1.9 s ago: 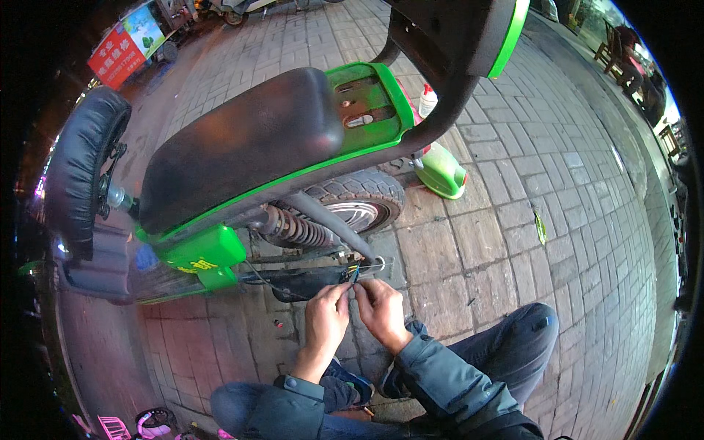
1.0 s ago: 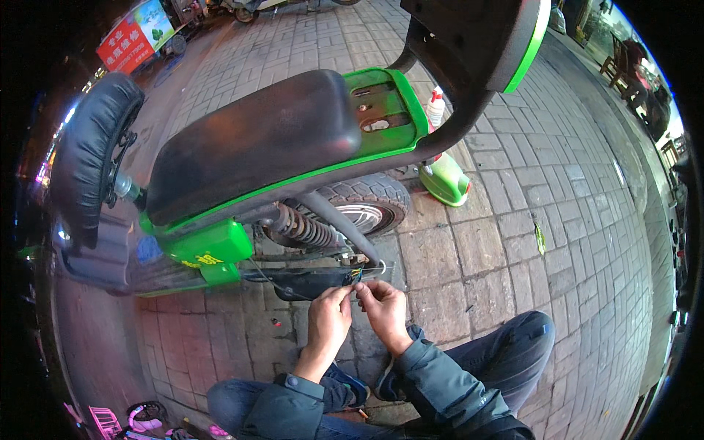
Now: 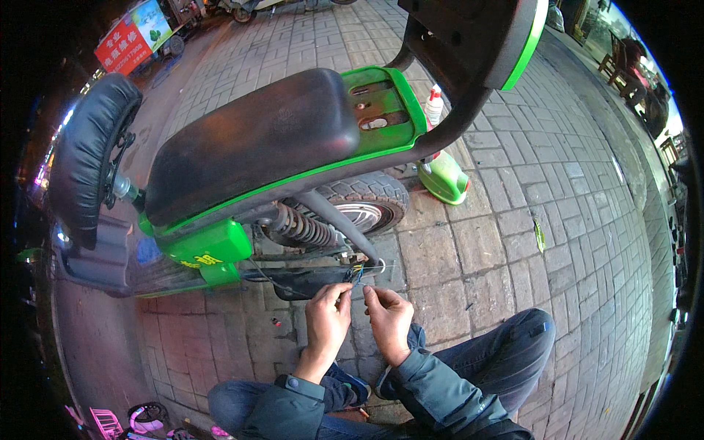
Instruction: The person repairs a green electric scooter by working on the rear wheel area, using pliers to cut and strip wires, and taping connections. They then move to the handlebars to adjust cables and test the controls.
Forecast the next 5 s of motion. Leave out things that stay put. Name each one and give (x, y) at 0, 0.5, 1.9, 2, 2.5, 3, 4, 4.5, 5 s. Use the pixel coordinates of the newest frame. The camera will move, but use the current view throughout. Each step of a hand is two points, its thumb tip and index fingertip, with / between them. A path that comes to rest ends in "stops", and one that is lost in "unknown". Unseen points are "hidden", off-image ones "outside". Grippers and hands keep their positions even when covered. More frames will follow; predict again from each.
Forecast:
right hand: (368, 287)/(368, 290) (356, 282)/(354, 288) (355, 290)/(353, 287) (359, 290)/(356, 287) (370, 287)/(369, 284) (360, 284)/(354, 290) (360, 288)/(354, 287) (358, 285)/(357, 280) (364, 288)/(366, 281)

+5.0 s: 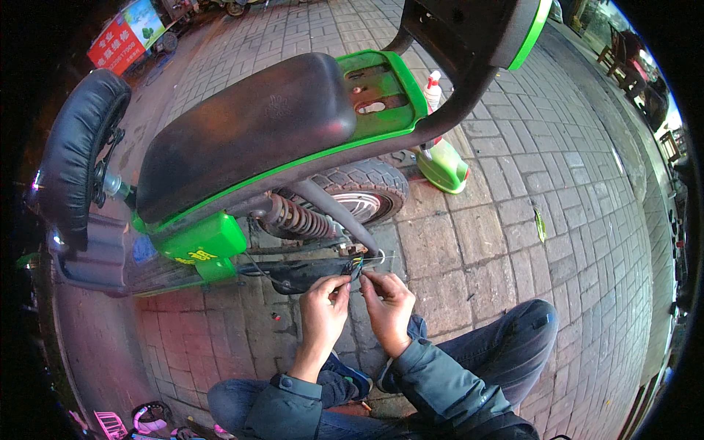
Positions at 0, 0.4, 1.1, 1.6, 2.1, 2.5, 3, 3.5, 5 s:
bundle of colored scooter wires: (355, 268) (353, 269) (354, 271) (353, 269) (355, 269) (356, 272) (354, 268) (372, 278) (352, 270)
short strip of black tape: (540, 318) (540, 318) (540, 318) (540, 318) (540, 318) (540, 318) (540, 318) (532, 343) (364, 280)
left hand: (347, 285)/(347, 277) (345, 286)/(345, 279) (347, 287)/(346, 281) (346, 285)/(346, 282) (347, 285)/(346, 282) (345, 285)/(344, 281) (343, 279)/(336, 273) (485, 343)/(465, 335) (341, 290)/(340, 277)
right hand: (363, 280)/(365, 273) (352, 277)/(351, 278) (353, 277)/(352, 283) (357, 276)/(353, 277) (356, 278)/(354, 278) (356, 284)/(357, 273) (357, 371)/(351, 369) (362, 374)/(354, 363) (359, 280)/(360, 286)

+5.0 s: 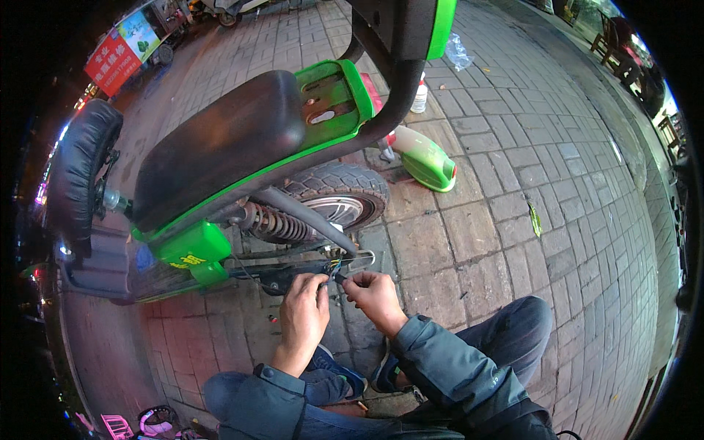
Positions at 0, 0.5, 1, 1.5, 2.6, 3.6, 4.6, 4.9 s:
right hand: (343, 281)/(346, 286) (336, 283)/(332, 282) (335, 284)/(332, 281) (335, 287)/(330, 284) (345, 282)/(341, 288) (341, 274)/(339, 276) (341, 266)/(331, 269) (340, 266)/(330, 268)

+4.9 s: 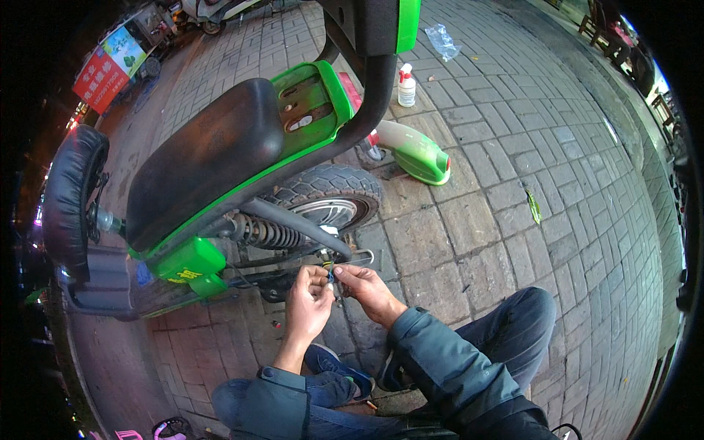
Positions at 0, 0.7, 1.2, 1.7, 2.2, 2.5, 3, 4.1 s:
left hand: (330, 282)/(327, 280) (322, 284)/(320, 280) (327, 286)/(322, 281) (328, 297)/(325, 284) (324, 289)/(323, 286) (328, 289)/(323, 287) (319, 285)/(309, 285) (322, 287)/(323, 291)
right hand: (337, 269)/(327, 271) (332, 286)/(327, 280) (333, 281)/(327, 277) (334, 287)/(337, 297) (337, 282)/(330, 280) (333, 284)/(332, 283) (326, 273)/(321, 275) (326, 270)/(320, 279)

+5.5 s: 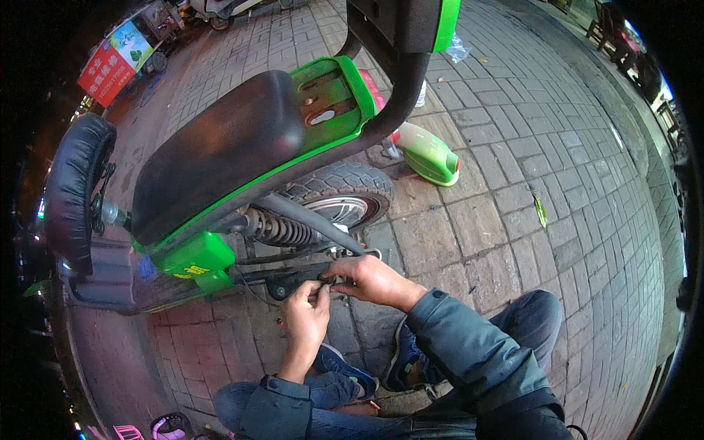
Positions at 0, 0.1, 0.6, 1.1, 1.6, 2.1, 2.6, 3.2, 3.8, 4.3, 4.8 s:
short strip of black tape: (328, 285) (329, 286) (329, 286) (337, 297) (334, 292) (334, 290) (333, 290) (338, 297) hidden hidden hidden
left hand: (325, 286)/(323, 286) (329, 288)/(324, 287) (330, 289)/(326, 287) (329, 294)/(330, 300) (327, 293)/(321, 284) (337, 298)/(334, 297) (327, 289)/(327, 286) (335, 298)/(333, 297) (308, 314)/(302, 295) (322, 297)/(305, 277) (308, 275)/(304, 264)
right hand: (335, 291)/(326, 278) (336, 288)/(333, 282) (337, 282)/(330, 274) (339, 287)/(333, 277) (336, 286)/(337, 281) (343, 285)/(333, 276) (341, 286)/(338, 278) (344, 288)/(341, 280) (360, 321)/(358, 319) (345, 324)/(341, 325) (563, 304)/(553, 306)

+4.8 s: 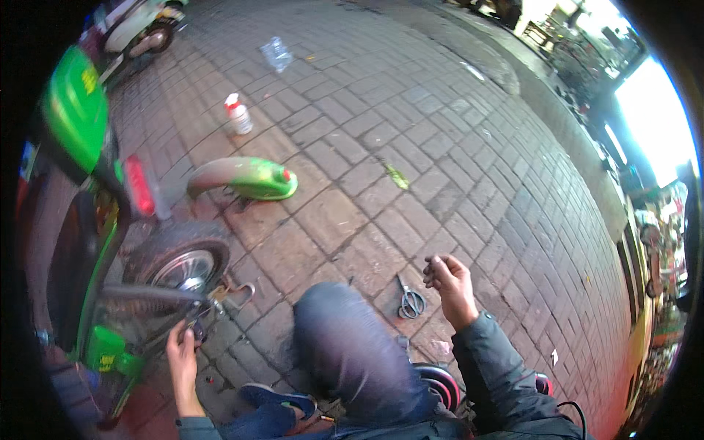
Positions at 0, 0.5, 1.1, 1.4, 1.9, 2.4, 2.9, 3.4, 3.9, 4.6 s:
black-handled scissors: (409, 299) (403, 296) (417, 314) (400, 353) (371, 417) (357, 437) (351, 439) (407, 370) (401, 348) (344, 422)
roll of black electrical tape: hidden hidden (369, 374) (334, 405) (337, 403) (333, 417) (330, 417) (344, 415) (354, 417) (243, 405)
left hand: (188, 332)/(185, 323) (205, 374)/(195, 361) (378, 388)/(347, 373) (317, 415)/(306, 403) (323, 428)/(302, 419) (311, 438)/(304, 434) (307, 439)/(300, 430) (288, 420)/(284, 412) (316, 439)/(324, 435) (236, 427)/(243, 417)
right hand: (435, 260)/(427, 265) (402, 308)/(411, 301) (362, 368)/(370, 346) (357, 420)/(336, 381) (341, 424)/(345, 415) (345, 430)/(333, 429) (351, 431)/(329, 431) (364, 434)/(351, 416) (377, 427)/(352, 408) outside

